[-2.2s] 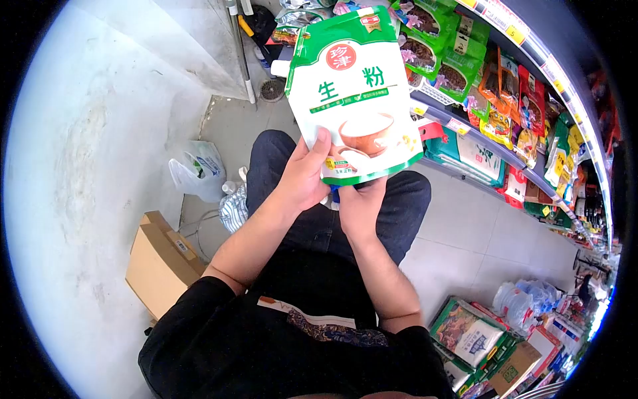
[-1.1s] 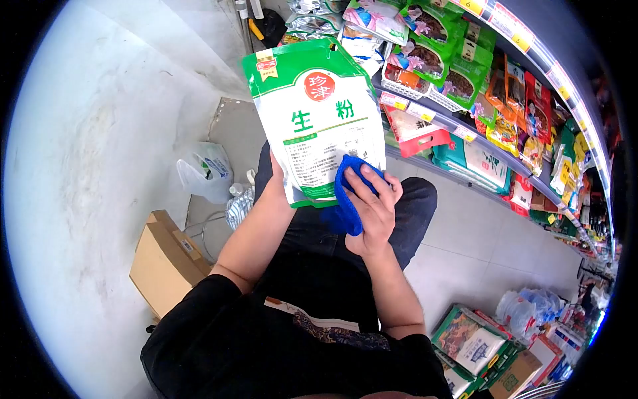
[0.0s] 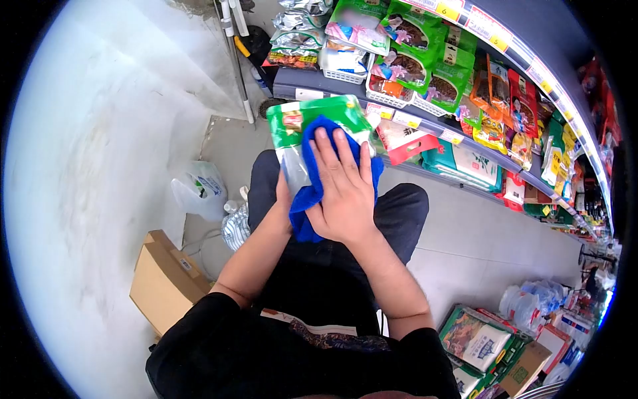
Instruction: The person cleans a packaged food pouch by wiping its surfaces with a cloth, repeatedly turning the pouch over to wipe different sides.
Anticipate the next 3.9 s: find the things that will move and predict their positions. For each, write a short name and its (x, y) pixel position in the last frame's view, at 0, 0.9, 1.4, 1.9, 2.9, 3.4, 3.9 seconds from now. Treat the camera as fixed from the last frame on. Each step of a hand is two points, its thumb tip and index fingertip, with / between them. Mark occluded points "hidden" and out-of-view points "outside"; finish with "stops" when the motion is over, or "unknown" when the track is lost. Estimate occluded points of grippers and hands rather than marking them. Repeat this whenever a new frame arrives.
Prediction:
green and white starch pouch: (311, 145) (366, 154) (372, 146) (373, 146) (393, 165) (397, 169) (370, 189)
blue cloth: (329, 178) (353, 216) (368, 202) (383, 211) (380, 189) (357, 169) hidden
left hand: (287, 157)/(316, 136) (359, 171)/(350, 126) (354, 161)/(341, 122) (322, 141)/(337, 143) (348, 200)/(358, 174) (367, 241)/(385, 198) (399, 199)/(403, 145)
right hand: (310, 191)/(316, 144) (371, 178)/(354, 165) (382, 179)/(366, 166) (403, 179)/(382, 161) (387, 171)/(384, 158) (377, 174)/(375, 161) (354, 183)/(346, 167)

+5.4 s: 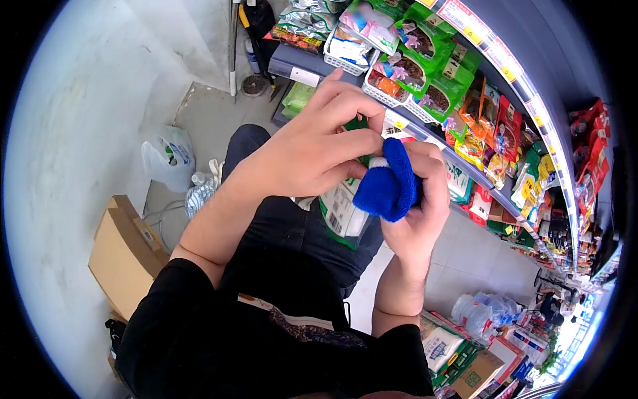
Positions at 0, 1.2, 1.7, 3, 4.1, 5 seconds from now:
green and white starch pouch: (347, 195) (351, 192) (351, 187) (352, 197) (356, 164) (352, 167)
blue cloth: (387, 184) (391, 176) (371, 174) (377, 184) (414, 192) (419, 183)
left hand: (360, 171)/(370, 154) (359, 155)/(368, 146) (352, 151)/(360, 144) (352, 167)/(367, 157) (326, 96)/(350, 105) (330, 94)/(346, 109)
right hand: (374, 181)/(397, 159) (383, 169)/(398, 158) (368, 179)/(386, 155) (383, 186)/(392, 168) (428, 160)/(420, 154) (430, 151)/(424, 145)

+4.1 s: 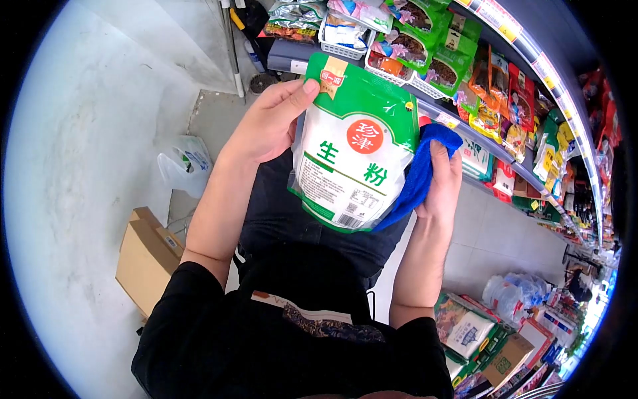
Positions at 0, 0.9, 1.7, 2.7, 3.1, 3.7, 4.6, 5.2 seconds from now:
green and white starch pouch: (355, 148) (352, 152) (359, 154) (370, 140) (376, 136) (386, 130) (384, 135) (384, 136)
blue cloth: (423, 172) (429, 162) (429, 154) (442, 153) (448, 159) (453, 158) (452, 147) (451, 147)
left hand: (310, 81)/(340, 88) (314, 79)/(336, 92) (320, 87)/(340, 94) (322, 134)/(341, 88) (323, 136)/(340, 91) (317, 151)/(332, 140) (318, 153)/(334, 140) (318, 147)/(329, 137)
right hand: (433, 135)/(424, 130) (436, 125)/(429, 120) (433, 121)/(423, 115) (447, 122)/(432, 113) (459, 133)/(444, 116) (467, 128)/(459, 116) (458, 120)/(445, 111) (458, 118)/(449, 115)

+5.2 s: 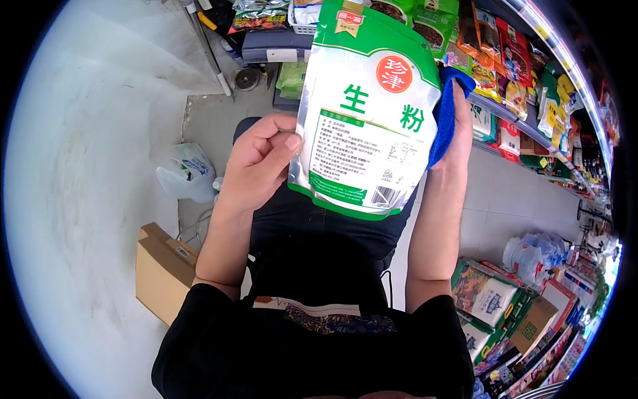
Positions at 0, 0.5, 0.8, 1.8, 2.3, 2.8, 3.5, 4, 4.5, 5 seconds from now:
green and white starch pouch: (367, 112) (367, 113) (368, 114) (368, 119) (365, 120) (366, 120) (366, 120) (371, 120) (373, 123) (369, 120)
blue cloth: (446, 113) (445, 114) (443, 114) (428, 133) (426, 136) (428, 139) (427, 137) (430, 139) stops
left hand: (295, 138)/(306, 124) (296, 133)/(306, 120) (297, 134)/(308, 121) (306, 139)/(306, 123) (303, 140)/(303, 126) (303, 141)/(305, 125) (304, 138)/(305, 122) (309, 128)/(315, 121) (309, 128)/(314, 120) (304, 138)/(307, 121)
right hand: (449, 80)/(438, 77) (449, 79)/(437, 73) (451, 84)/(432, 74) (445, 89)/(429, 79) (440, 91)/(423, 81) (442, 92)/(424, 80) (441, 92)/(425, 81) (448, 94)/(429, 83) (450, 98)/(433, 84) (451, 100)/(433, 86)

